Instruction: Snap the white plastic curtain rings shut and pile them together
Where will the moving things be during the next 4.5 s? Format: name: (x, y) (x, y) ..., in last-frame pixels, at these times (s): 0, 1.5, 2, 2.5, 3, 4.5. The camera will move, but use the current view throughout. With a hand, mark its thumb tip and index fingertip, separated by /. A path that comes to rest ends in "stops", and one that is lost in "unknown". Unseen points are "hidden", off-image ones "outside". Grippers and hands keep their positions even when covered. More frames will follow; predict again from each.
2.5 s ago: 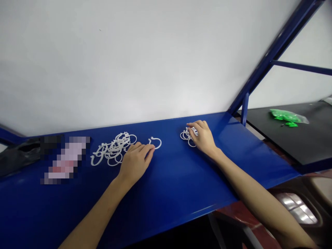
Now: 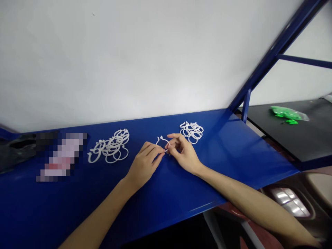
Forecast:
white plastic curtain ring: (162, 145) (194, 127) hidden hidden hidden hidden
white plastic curtain ring: hidden (127, 137) (158, 147) (166, 145) (168, 149) (191, 121)
left hand: (163, 153)/(165, 154) (129, 138)/(127, 139) (161, 155)/(160, 154) (160, 155)/(164, 153) (160, 150)/(159, 156) (135, 142)/(130, 139)
right hand: (169, 146)/(167, 138) (196, 121)/(194, 120) (167, 154)/(165, 150) (171, 148)/(169, 139) (170, 147)/(168, 140) (191, 118)/(190, 118)

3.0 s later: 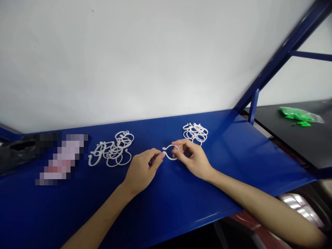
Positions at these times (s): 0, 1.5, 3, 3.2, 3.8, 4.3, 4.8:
white plastic curtain ring: (171, 153) (195, 123) hidden hidden hidden hidden hidden
white plastic curtain ring: hidden hidden (164, 152) (165, 153) (163, 155) (166, 153) (188, 128)
white plastic curtain ring: hidden hidden (156, 150) (157, 149) (148, 145) stops
left hand: (162, 154)/(162, 160) (136, 144)/(132, 141) (160, 152)/(158, 144) (158, 153)/(157, 148) (158, 150)/(159, 154) (160, 152)/(160, 154) (149, 150)/(148, 147)
right hand: (173, 151)/(171, 143) (195, 119)/(194, 120) (165, 149)/(166, 147) (166, 150)/(164, 150) (164, 153)/(164, 153) (167, 151)/(163, 152) (188, 127)/(188, 126)

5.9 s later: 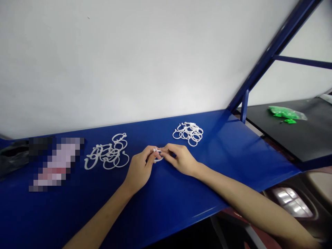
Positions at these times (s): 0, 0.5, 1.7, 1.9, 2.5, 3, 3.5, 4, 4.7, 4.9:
white plastic curtain ring: (158, 154) (160, 158) (187, 133) (188, 132) hidden hidden hidden hidden hidden hidden
white plastic curtain ring: (119, 138) (119, 138) (123, 139) (123, 139) (154, 145) (159, 154) (161, 159) (162, 157) (185, 134) (186, 134)
left hand: (157, 151)/(160, 152) (160, 156)/(163, 148) (129, 144)/(124, 138) (128, 143)/(125, 142) (154, 151)/(154, 152) (156, 150)/(157, 149) (157, 156)/(159, 159) (157, 156)/(159, 159) (126, 147)/(127, 144) (125, 147)/(125, 143)
right hand: (162, 154)/(163, 157) (166, 158)/(160, 159) (186, 133)/(185, 134) (186, 131)/(184, 131) (165, 154)/(163, 145) (164, 154)/(161, 152) (166, 161)/(161, 163) (168, 157)/(162, 157) (184, 132)/(180, 131) (185, 133)/(181, 130)

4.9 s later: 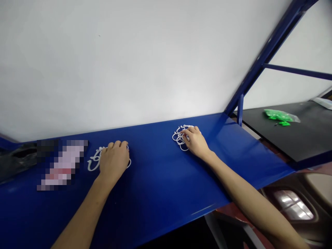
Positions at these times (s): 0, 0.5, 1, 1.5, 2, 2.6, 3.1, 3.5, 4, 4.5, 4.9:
white plastic curtain ring: hidden (129, 144) (156, 150) (158, 157) (168, 151) (186, 136) hidden hidden hidden hidden hidden
white plastic curtain ring: hidden hidden hidden hidden hidden hidden (128, 142) (162, 154) (161, 154) (162, 154) (161, 159)
white plastic curtain ring: hidden hidden hidden hidden hidden hidden hidden (160, 165) (159, 162) (141, 145) (143, 146)
left hand: (127, 149)/(126, 146) (130, 146)/(133, 141) (153, 151)/(150, 149) (158, 151)/(157, 151) (155, 152)/(158, 147) (124, 147)/(123, 147) (125, 138)/(125, 135) (158, 154)/(158, 152) (158, 157)/(159, 155) (151, 150)/(153, 146) (156, 156)/(161, 160)
right hand: (184, 135)/(180, 133) (181, 136)/(175, 134) (162, 157)/(162, 151) (163, 156)/(162, 157) (171, 148)/(167, 148) (184, 135)/(183, 136) (181, 135)/(179, 135) (163, 158)/(161, 155) (166, 155)/(164, 154) (167, 152)/(164, 150) (167, 161)/(163, 164)

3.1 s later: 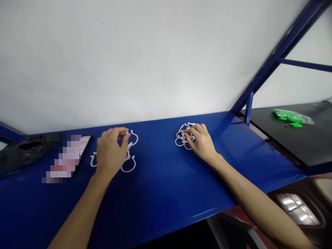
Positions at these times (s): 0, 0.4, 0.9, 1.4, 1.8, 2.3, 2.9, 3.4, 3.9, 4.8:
white plastic curtain ring: (132, 138) (166, 152) (165, 152) (166, 152) (165, 158) (194, 129) (204, 129) hidden hidden hidden
white plastic curtain ring: hidden (160, 170) (161, 170) (161, 170) (161, 170) (161, 169) (161, 161) (165, 156) (170, 156) (188, 137)
white plastic curtain ring: hidden (164, 163) (163, 161) (145, 142) (147, 144) (147, 144) (147, 144) (147, 144) (147, 144) (153, 142)
left hand: (128, 134)/(128, 132) (162, 152)/(162, 150) (162, 155)/(162, 153) (154, 148)/(157, 144) (160, 154)/(164, 158) (159, 159)/(165, 153) (159, 154)/(158, 157) (162, 152)/(162, 150) (164, 154)/(163, 153) (151, 145)/(150, 148)
right hand: (185, 133)/(183, 133) (167, 157)/(164, 153) (170, 153)/(168, 152) (171, 151)/(168, 148) (171, 160)/(167, 162) (196, 132)/(190, 132) (203, 127)/(200, 127) (168, 154)/(164, 153) (174, 151)/(165, 149) (184, 137)/(181, 135)

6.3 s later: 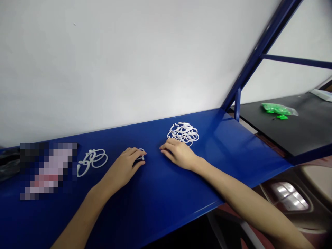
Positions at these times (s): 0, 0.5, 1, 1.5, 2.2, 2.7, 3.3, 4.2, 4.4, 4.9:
white plastic curtain ring: (141, 154) (156, 158) (201, 128) (201, 129) (197, 131) (197, 131) (197, 131) hidden hidden hidden
white plastic curtain ring: (119, 170) (119, 170) (125, 167) (136, 163) (153, 158) (153, 160) (156, 159) (196, 127) (196, 127) hidden
left hand: (145, 159)/(147, 155) (150, 160)/(150, 151) (122, 166)/(130, 162) (137, 155)/(139, 155) (150, 155)/(150, 152) (151, 157)/(150, 158) (152, 157)/(152, 158) (123, 146)/(123, 141) (113, 151)/(112, 146) (119, 148)/(127, 144)
right hand: (162, 151)/(160, 150) (157, 160)/(155, 159) (203, 126)/(203, 125) (201, 126)/(202, 129) (172, 137)/(171, 135) (158, 160)/(153, 160) (159, 159)/(152, 158) (195, 123)/(191, 123) (196, 122)/(191, 122) (200, 118)/(195, 118)

